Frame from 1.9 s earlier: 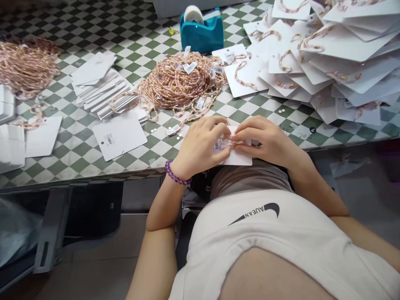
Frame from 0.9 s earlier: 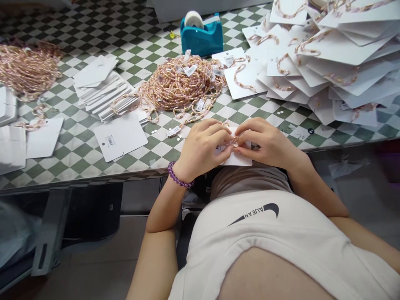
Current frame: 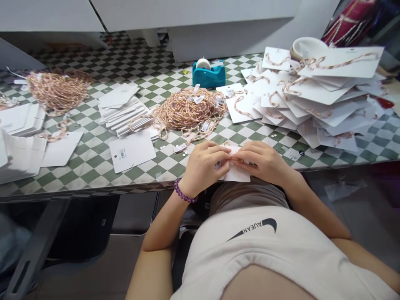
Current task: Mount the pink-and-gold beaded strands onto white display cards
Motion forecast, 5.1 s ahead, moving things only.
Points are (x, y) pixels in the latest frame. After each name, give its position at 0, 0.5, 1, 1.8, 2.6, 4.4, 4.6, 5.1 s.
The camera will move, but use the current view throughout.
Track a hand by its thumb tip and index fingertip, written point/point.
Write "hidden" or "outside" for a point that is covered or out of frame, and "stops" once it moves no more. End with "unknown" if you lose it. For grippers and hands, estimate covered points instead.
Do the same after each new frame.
white display card: (235, 166) (234, 161) (228, 156) (229, 155) (228, 155) (229, 155) stops
pink-and-gold beaded strand: (233, 160) (231, 154) stops
piece of clear tape: hidden hidden hidden hidden (221, 62) hidden (226, 149) hidden
left hand: (227, 158)/(232, 159) (225, 154)/(231, 152) (223, 150)/(227, 151) (223, 151)/(227, 151) (222, 151)/(227, 151) (223, 151)/(226, 149) (223, 151)/(227, 149) (225, 154)/(224, 151)
right hand: (236, 162)/(233, 159) (233, 158)/(232, 153) (212, 72)/(219, 65) (210, 51)/(234, 55) (220, 54)/(219, 66) unknown

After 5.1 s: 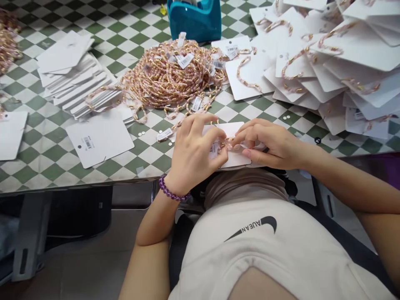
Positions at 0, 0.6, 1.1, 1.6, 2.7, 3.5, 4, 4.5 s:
left hand: (222, 143)/(222, 140) (221, 144)/(219, 146) stops
right hand: (243, 152)/(253, 152) (240, 154)/(250, 153) (239, 156)/(243, 155) (230, 152)/(234, 153) (228, 145)/(225, 141) (229, 145)/(223, 134) (228, 141)/(220, 132) (226, 140)/(217, 128)

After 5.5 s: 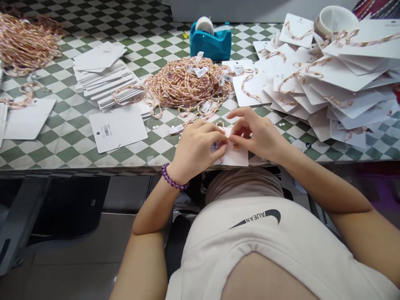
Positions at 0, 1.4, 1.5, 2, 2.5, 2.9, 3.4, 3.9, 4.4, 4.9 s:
pink-and-gold beaded strand: (234, 145) (232, 144) (232, 145) (233, 145) (233, 145) (228, 141) (226, 144) stops
right hand: (233, 139)/(227, 121) (224, 137)/(217, 123) (225, 136)/(217, 123) (228, 132)/(222, 132) (227, 129)/(227, 124) (236, 151)/(232, 144) (228, 158)/(228, 143) (230, 171)/(226, 145) (233, 170)/(224, 149) (232, 149)/(229, 142)

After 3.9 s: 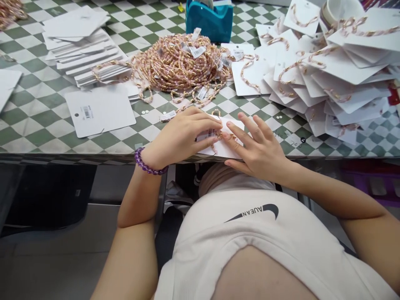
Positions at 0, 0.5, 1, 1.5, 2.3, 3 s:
left hand: (218, 139)/(222, 134) (218, 139)/(221, 134) (216, 135)/(222, 127) (208, 127)/(214, 121) (205, 124)/(210, 120) (196, 120)/(198, 116)
right hand: (224, 163)/(221, 136) (227, 162)/(219, 140) (227, 140)/(224, 132) (221, 142)/(229, 134) (224, 138)/(223, 135) (225, 159)/(224, 148)

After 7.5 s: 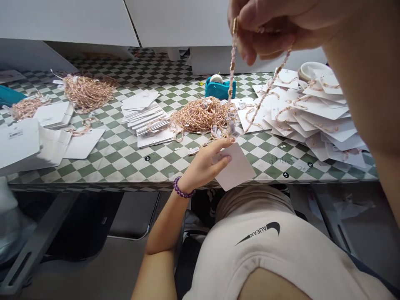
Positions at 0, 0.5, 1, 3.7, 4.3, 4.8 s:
white display card: (233, 166) (225, 163) (206, 148) (156, 225) (172, 211) (227, 158)
pink-and-gold beaded strand: (253, 79) (258, 78) (261, 77) (207, 157) (224, 139) (252, 85)
left hand: (232, 158)/(235, 146) (223, 153)/(222, 142) (198, 141)/(191, 135) (140, 196)/(154, 202) (167, 174)/(163, 176) (221, 151)/(220, 144)

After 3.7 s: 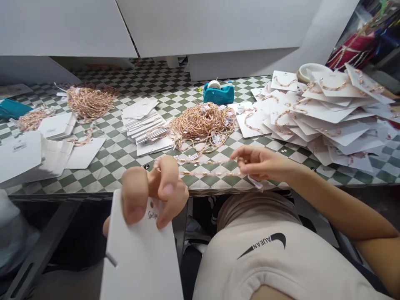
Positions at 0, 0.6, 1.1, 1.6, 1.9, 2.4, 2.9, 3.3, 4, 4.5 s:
white display card: (143, 254) (163, 232) (225, 167) (231, 153) (228, 154) (224, 146) (223, 149) (229, 161) (228, 154) (231, 154)
pink-and-gold beaded strand: (203, 168) (219, 150) (247, 94) (231, 165) (234, 138) (254, 160) (295, 196) (235, 154) (232, 138) (238, 137)
left hand: (124, 225)/(143, 225) (157, 193)/(156, 192) (218, 160)/(217, 153) (213, 147)/(218, 142) (219, 152)/(218, 148) (208, 143)/(208, 144) (215, 150)/(203, 140) (222, 150)/(218, 138) (216, 144)/(217, 136) (227, 155)/(218, 134)
right hand: (241, 167)/(232, 156) (267, 135)/(263, 142) (277, 64)/(276, 76) (228, 134)/(239, 141) (216, 113)/(225, 123) (280, 164)/(278, 172) unknown

